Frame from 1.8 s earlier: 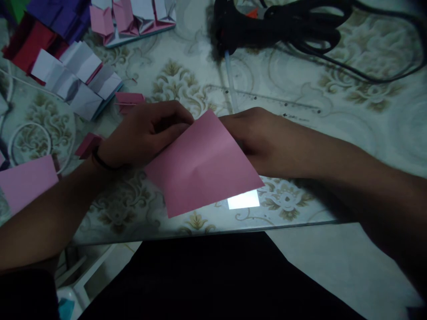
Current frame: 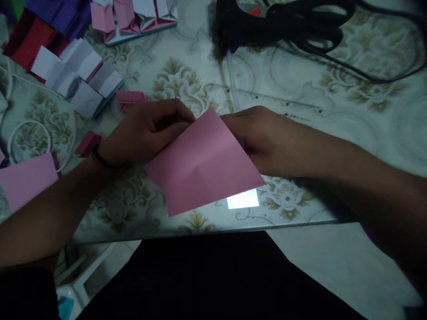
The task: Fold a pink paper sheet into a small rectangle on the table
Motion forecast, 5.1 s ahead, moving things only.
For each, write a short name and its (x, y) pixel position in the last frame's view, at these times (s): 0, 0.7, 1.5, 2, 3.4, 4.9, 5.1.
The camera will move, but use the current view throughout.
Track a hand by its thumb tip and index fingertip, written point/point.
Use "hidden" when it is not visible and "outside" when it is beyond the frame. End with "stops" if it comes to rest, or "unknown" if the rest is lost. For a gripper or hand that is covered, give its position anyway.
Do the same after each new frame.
pink paper sheet: (200, 164) (200, 164) (198, 167) (192, 169) stops
left hand: (193, 126)/(195, 126) (193, 126)/(195, 126) (190, 127)/(196, 127) (182, 125)/(191, 127) stops
right hand: (215, 152)/(206, 155) (214, 152)/(207, 155) (213, 153)/(207, 159) (208, 155)/(198, 161) stops

